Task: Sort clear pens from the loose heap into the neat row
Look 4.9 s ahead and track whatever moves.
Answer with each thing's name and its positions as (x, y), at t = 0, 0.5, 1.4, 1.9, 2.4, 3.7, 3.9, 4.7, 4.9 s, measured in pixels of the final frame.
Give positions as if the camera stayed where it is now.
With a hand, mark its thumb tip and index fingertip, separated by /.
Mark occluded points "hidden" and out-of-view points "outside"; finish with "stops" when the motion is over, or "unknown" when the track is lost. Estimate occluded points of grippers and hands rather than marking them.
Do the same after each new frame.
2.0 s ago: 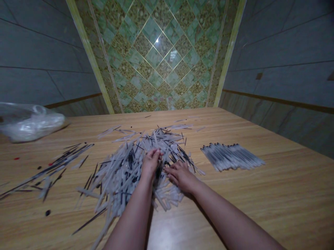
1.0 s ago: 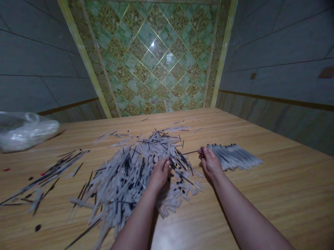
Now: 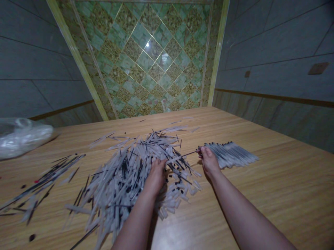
clear pen barrel: (165, 162) (175, 162) (166, 159) (170, 159) (175, 160) stops
left hand: (163, 171)/(169, 161) (172, 168)/(175, 161) (164, 163)/(165, 159) (165, 164)/(168, 161) (168, 164)/(171, 161) stops
right hand: (202, 148)/(198, 150) (185, 157)/(177, 155) (180, 167)/(176, 166) (183, 159)/(181, 158) (187, 156)/(186, 154) (186, 157)/(186, 165) (187, 157)/(184, 156) (186, 158)/(185, 163) (186, 159)/(184, 161)

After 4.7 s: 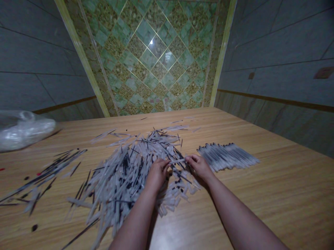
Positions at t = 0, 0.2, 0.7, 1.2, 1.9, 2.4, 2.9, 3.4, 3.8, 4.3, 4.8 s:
clear pen barrel: (176, 161) (176, 161) (176, 163) (164, 160) (167, 162) (167, 163) (170, 163) (219, 156) hidden hidden hidden
left hand: (170, 165)/(173, 162) (170, 165)/(172, 162) (171, 168)/(173, 167) (165, 158)/(163, 159) (168, 160)/(165, 161) (170, 161)/(166, 162) (169, 162)/(166, 163) (168, 155)/(167, 153) (158, 153)/(158, 151) (167, 168)/(164, 171) (159, 165)/(159, 163)
right hand: (186, 158)/(186, 162) (187, 158)/(185, 160) (186, 158)/(187, 165) (186, 172)/(185, 173) (180, 167)/(179, 167) (179, 168)/(178, 167) (179, 166)/(177, 167) (218, 155)/(217, 156) (204, 157)/(201, 155) (191, 163)/(187, 162) (182, 171)/(179, 171)

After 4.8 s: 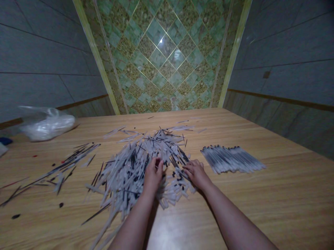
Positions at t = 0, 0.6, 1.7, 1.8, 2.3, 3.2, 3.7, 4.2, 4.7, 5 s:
clear pen barrel: hidden (169, 166) (160, 155) (161, 155) (177, 166) (160, 159) (163, 159) (165, 160) (168, 160) (169, 160)
black ink refill: hidden (182, 176) (178, 162) (178, 162) hidden hidden hidden hidden hidden hidden
left hand: (163, 162)/(163, 161) (169, 170)/(171, 164) (163, 153)/(163, 155) (164, 153)/(163, 155) (181, 163)/(180, 164) (167, 158)/(166, 158) (168, 158)/(167, 158) (169, 159)/(169, 159) (172, 160)/(171, 160) (173, 161)/(172, 160)
right hand: (184, 170)/(182, 169) (187, 177)/(188, 181) (186, 164)/(184, 166) (186, 164)/(184, 166) (191, 160)/(188, 154) (178, 168)/(178, 167) (182, 163)/(178, 160) (181, 162)/(178, 162) (182, 161)/(181, 157) (181, 162)/(181, 159)

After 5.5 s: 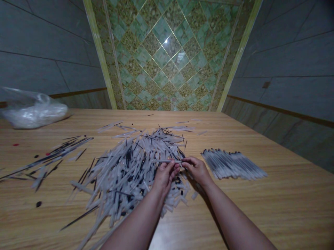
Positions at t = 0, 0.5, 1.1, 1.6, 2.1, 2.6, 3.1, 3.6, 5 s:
clear pen barrel: (169, 161) (170, 162) (172, 163) (174, 163) (173, 162) (179, 161) (185, 160) (185, 164) hidden
left hand: (175, 162)/(173, 161) (177, 163)/(175, 161) (177, 163)/(176, 161) (178, 164)/(176, 161) (172, 157)/(171, 159) (171, 160)/(174, 161) (178, 166)/(180, 164) (178, 168)/(180, 166) (171, 161)/(174, 156)
right hand: (183, 163)/(182, 161) (185, 165)/(184, 162) (186, 164)/(184, 162) (187, 163)/(184, 165) (184, 171)/(186, 172) (188, 167)/(186, 168) (196, 158)/(193, 154) (192, 164)/(188, 162) (195, 161)/(192, 156)

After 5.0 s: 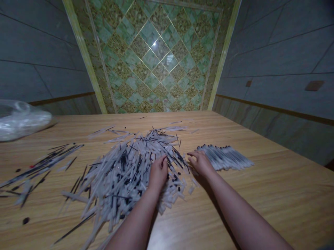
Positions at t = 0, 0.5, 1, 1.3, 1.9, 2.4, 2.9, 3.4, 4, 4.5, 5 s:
clear pen barrel: hidden hidden (151, 158) (146, 157) (152, 152) (160, 156) (163, 155) (168, 158) (174, 159) (172, 160) (164, 159)
black ink refill: hidden hidden hidden hidden (180, 165) (182, 156) (183, 154) (183, 157) hidden hidden hidden
left hand: (167, 160)/(169, 155) (150, 162)/(151, 156) (154, 167)/(155, 155) (149, 165)/(149, 152) (157, 150)/(155, 148) (165, 156)/(164, 151) (163, 159)/(165, 153) (167, 164)/(173, 159) (175, 165)/(178, 158) (171, 157)/(171, 159) (165, 157)/(165, 157)
right hand: (190, 157)/(187, 154) (186, 161)/(182, 160) (181, 166)/(177, 164) (184, 164)/(180, 162) (185, 169)/(186, 172) (187, 161)/(186, 163) (192, 154)/(190, 155) (192, 154)/(190, 151) (182, 159)/(179, 156) (181, 162)/(178, 155) (180, 171)/(179, 172)

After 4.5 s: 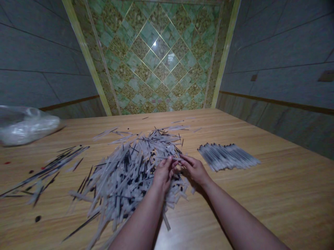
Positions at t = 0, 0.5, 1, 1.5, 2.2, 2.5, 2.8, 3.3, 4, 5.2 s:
clear pen barrel: (174, 160) (166, 159) (171, 158) (170, 159) (171, 160) (172, 160) (172, 160) (173, 161) stops
right hand: (183, 162)/(180, 155) (182, 170)/(181, 171) (185, 158)/(185, 156) (185, 159)/(184, 157) (186, 158)/(185, 162) (186, 160)/(184, 159) (186, 160)/(184, 157) (186, 159)/(184, 161) (187, 159)/(187, 165) (182, 166)/(181, 165)

